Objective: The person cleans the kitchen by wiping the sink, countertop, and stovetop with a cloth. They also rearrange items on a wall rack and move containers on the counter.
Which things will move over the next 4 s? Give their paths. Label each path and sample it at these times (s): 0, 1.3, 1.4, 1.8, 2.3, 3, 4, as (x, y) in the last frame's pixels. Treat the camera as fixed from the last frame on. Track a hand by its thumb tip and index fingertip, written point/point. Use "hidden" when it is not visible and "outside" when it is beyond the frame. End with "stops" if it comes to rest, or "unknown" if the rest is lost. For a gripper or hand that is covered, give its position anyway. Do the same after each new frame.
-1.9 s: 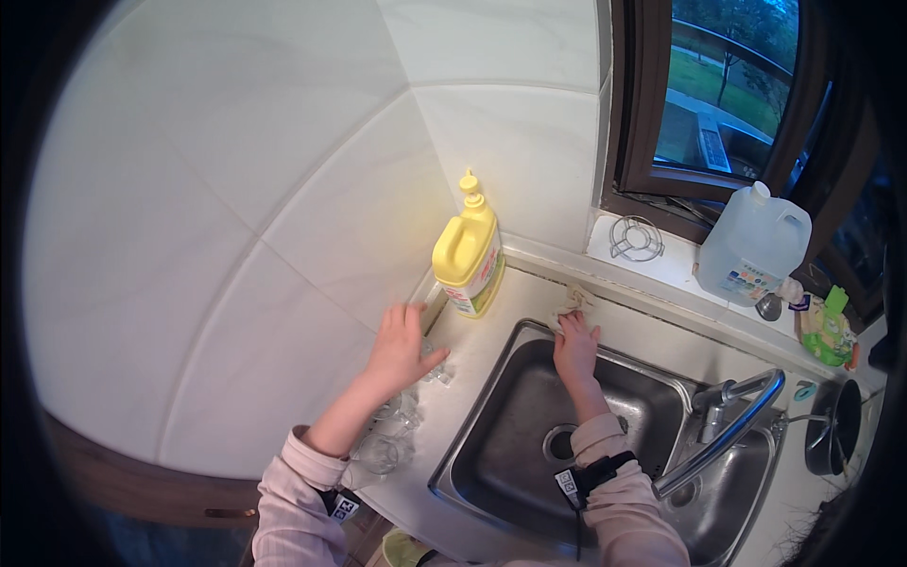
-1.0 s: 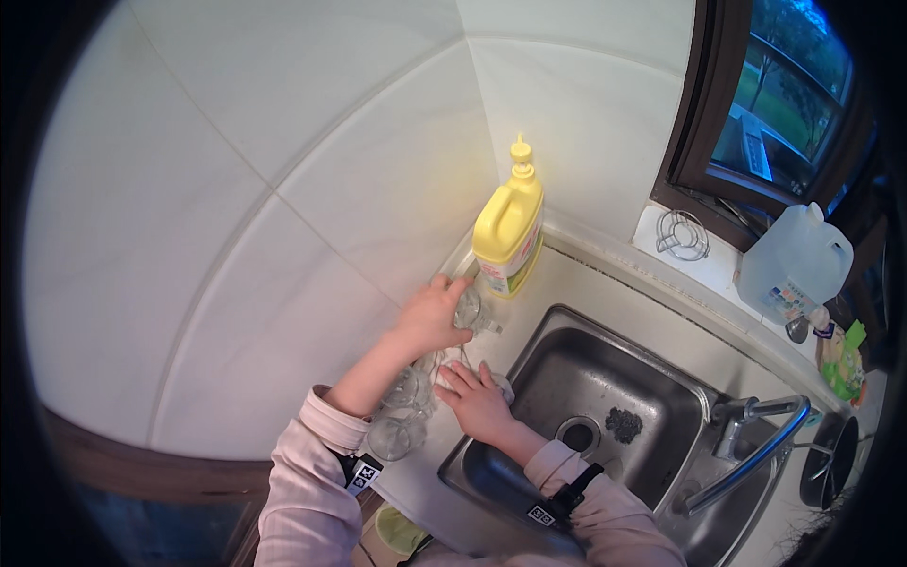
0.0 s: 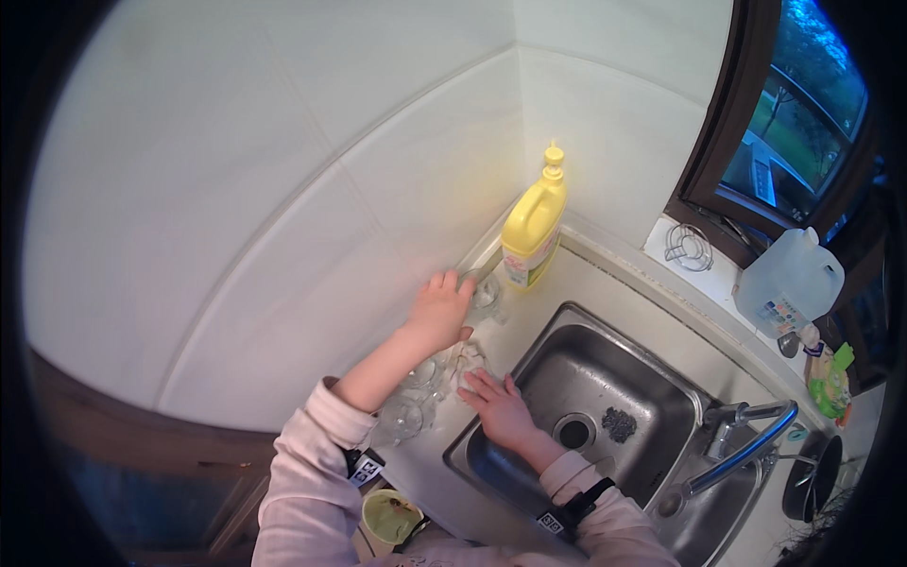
off-white cleaning cloth: (469, 363) (473, 376) (473, 374) (473, 376) (472, 381) (400, 394) (583, 556)
clear glass mug: (456, 302) (456, 321) stops
clear glass mug: (421, 376) (412, 393) (415, 395) (424, 367) stops
tall clear drinking glass: (400, 418) (400, 418) (400, 418) (400, 418) (379, 405) (353, 455) (400, 480)
left hand: (462, 334)/(472, 286) (428, 424)/(437, 378) (416, 442)/(430, 398) (420, 398)/(435, 353) (391, 430)/(390, 386) (324, 478)/(298, 417) (339, 494)/(392, 456)
right hand: (485, 412)/(462, 392) (483, 426)/(463, 408) (482, 425)/(463, 408) (482, 425)/(462, 408) (476, 433)/(457, 415) (398, 441)/(383, 415) outside

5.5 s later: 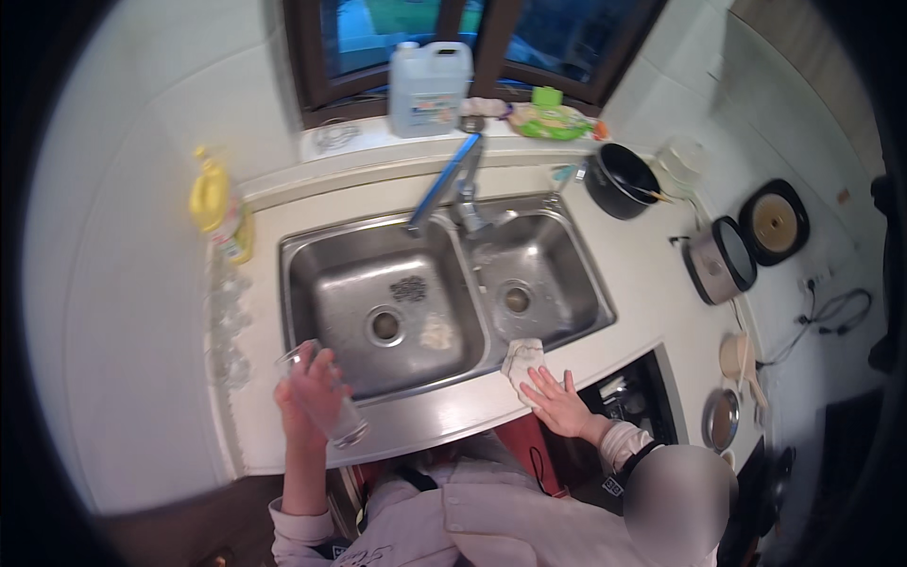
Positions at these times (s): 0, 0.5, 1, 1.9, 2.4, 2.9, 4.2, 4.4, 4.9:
off-white cleaning cloth: (523, 364) (650, 298) (594, 331) (322, 439) (314, 438) (312, 437) (308, 439) (288, 440) (414, 406)
tall clear drinking glass: (323, 398) (375, 382) (318, 422) (231, 408) (221, 410) (245, 403) (223, 394) (221, 388) (233, 394)
left hand: (276, 383)/(307, 344) (338, 361)/(361, 335) (278, 418)/(289, 378) (245, 413)/(206, 408) (238, 411)/(192, 409) (246, 378)/(219, 359) (217, 409)/(208, 371) (220, 404)/(206, 366) (288, 435)/(276, 420)
right hand: (536, 411)/(523, 384) (640, 322)/(645, 302) (600, 380)/(591, 356) (365, 466)/(334, 457) (358, 467)/(326, 459) (356, 466)/(324, 459) (354, 466)/(321, 459) (331, 469)/(302, 462) (463, 441)/(433, 429)

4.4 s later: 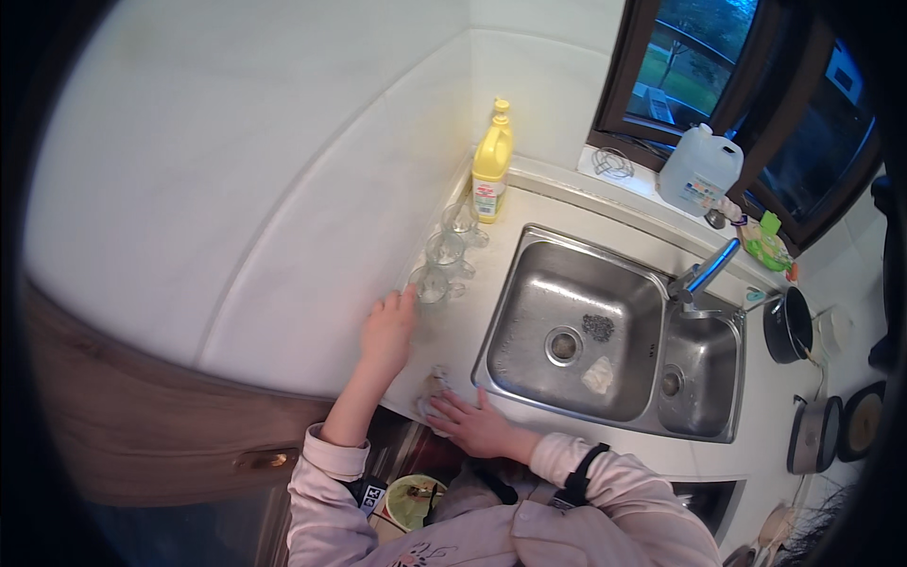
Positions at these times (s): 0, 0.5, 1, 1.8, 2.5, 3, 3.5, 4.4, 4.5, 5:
off-white cleaning cloth: (435, 393) (557, 424) (752, 457) (734, 508) (758, 512) stops
tall clear drinking glass: (404, 315) (418, 328) (418, 328) (418, 328) (418, 328) (418, 328) (418, 328) hidden hidden hidden
beige plastic water scoop: (775, 529) (775, 529) (775, 529) (775, 529) (775, 529) (770, 524) (808, 467) (799, 313) (797, 318) (794, 321)
pair of white chopsticks: (777, 534) (777, 534) (777, 534) (777, 534) (777, 534) (777, 525) (833, 410) (787, 314) (785, 315) (782, 323)
left hand: (398, 328)/(408, 289) (455, 392)/(456, 375) (653, 441)/(657, 438) (703, 441)/(707, 441) (761, 527)/(755, 524) (764, 539)/(755, 545) (808, 426)/(804, 435) (781, 310)/(775, 309) (782, 314)/(775, 313) (775, 322)/(773, 310)
right hand: (453, 437)/(431, 417) (574, 475)/(561, 452) (732, 474)/(744, 460) (710, 517)/(725, 508) (764, 558)/(774, 556) (752, 565)/(755, 565) (799, 518)/(808, 507) (799, 354)/(798, 351) (796, 355)/(794, 353) (795, 381)/(803, 370)

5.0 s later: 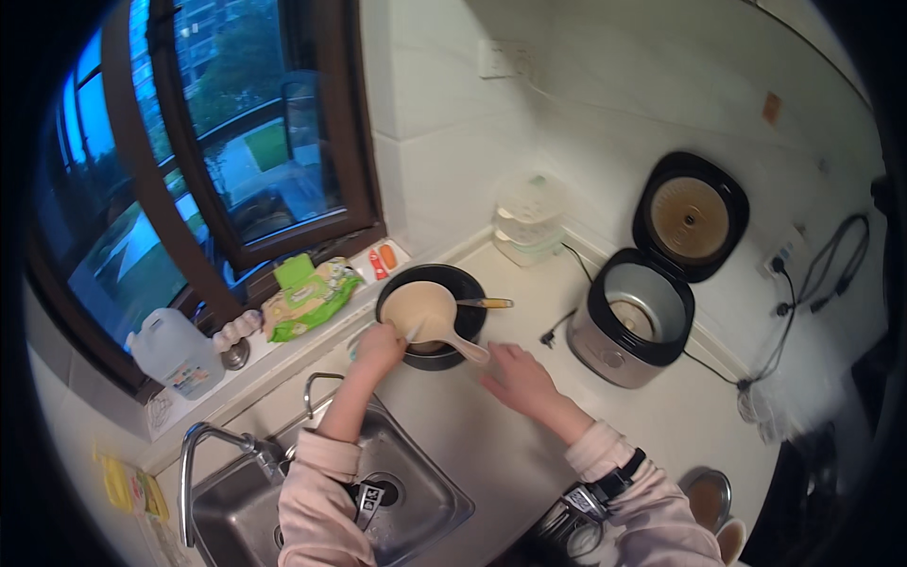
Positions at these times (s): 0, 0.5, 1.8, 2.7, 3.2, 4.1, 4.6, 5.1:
off-white cleaning cloth: (633, 485) (633, 485) (633, 485) (633, 485) (633, 485) (621, 486) (680, 479) (755, 476)
steel bowl of brown broth: (706, 496) (706, 496) (699, 491) (697, 435) (702, 410) (709, 403) stops
white bowl of brown broth: (730, 540) (730, 540) (703, 549) (721, 483) (729, 451) (740, 441) stops
left hand: (401, 344)/(391, 333) (607, 486)/(612, 483) (639, 483)/(640, 484) (643, 439)/(642, 437) (655, 417)/(654, 414) (589, 506)/(602, 473) (641, 477)/(654, 460) (664, 512)/(670, 505)
right hand: (482, 380)/(487, 346) (624, 550)/(618, 537) outside (721, 511)/(715, 513) (727, 480)/(722, 482) (688, 508)/(685, 504) (633, 509)/(651, 486) (726, 493)/(739, 479)

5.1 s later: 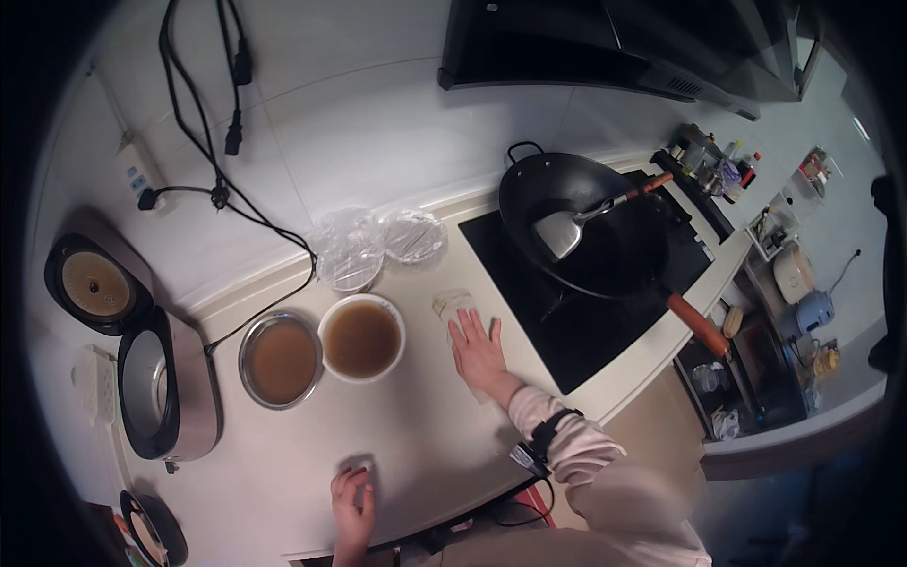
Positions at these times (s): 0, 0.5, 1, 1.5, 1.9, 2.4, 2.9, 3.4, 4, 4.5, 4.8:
off-white cleaning cloth: (455, 315) (484, 326) (561, 392) (636, 308) (582, 331) (592, 328) (656, 332) (708, 265) (689, 227) (662, 195) (667, 202)
left hand: (369, 488)/(367, 477) (422, 499)/(422, 488) (461, 497)/(464, 486) (498, 489)/(497, 480) (530, 493)/(529, 482) (517, 488)/(518, 480) (628, 413)/(630, 405) (678, 376)/(678, 369) (688, 314)/(686, 309) (699, 333)/(696, 328) (699, 332)/(697, 327)
right hand: (456, 349)/(453, 322) (466, 373)/(460, 347) (565, 418)/(561, 400) (619, 314)/(620, 298) (536, 369)/(530, 343) (563, 372)/(560, 348) (633, 366)/(627, 346) (695, 290)/(697, 276) (680, 244)/(675, 232) (653, 195)/(646, 183) (665, 228)/(657, 215)

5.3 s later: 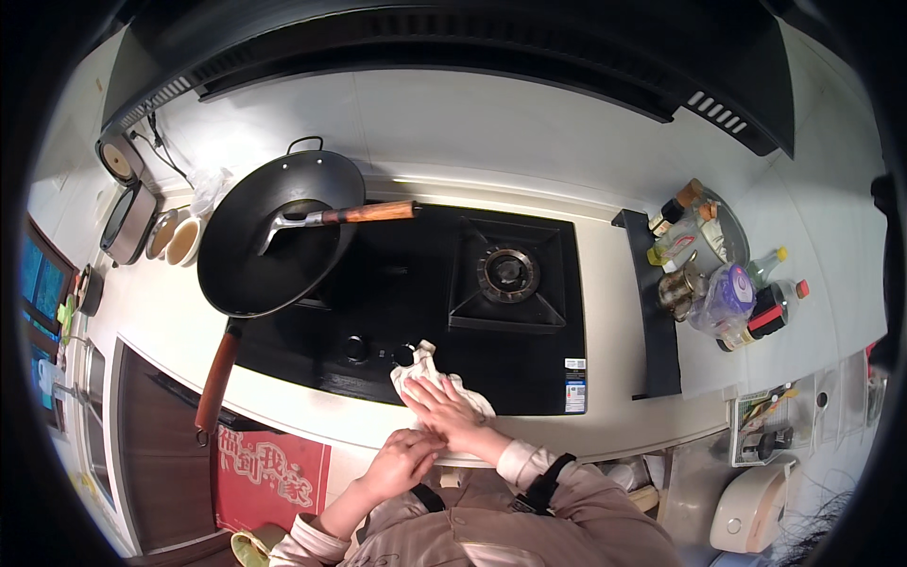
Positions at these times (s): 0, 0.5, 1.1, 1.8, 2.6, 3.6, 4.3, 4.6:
off-white cleaning cloth: (429, 377) (559, 366) (559, 381) (559, 381) (559, 381) (548, 290) (520, 347) (469, 327)
black square burner grate: (507, 275) (507, 275) (506, 274) (516, 248) (519, 186) stops
left hand: (432, 456)/(438, 445) (394, 439)/(398, 430) (448, 323)/(449, 313) (455, 251)/(450, 249) (474, 156)/(462, 154) (408, 387)/(414, 387) (404, 399)/(409, 398) (386, 404)/(391, 402)
right hand: (423, 426)/(403, 392) (555, 400)/(554, 373) (556, 335)/(561, 322) (580, 281)/(584, 270) (573, 167)/(571, 177) (554, 262)/(552, 249) (508, 369)/(502, 342) (454, 346)/(455, 315)

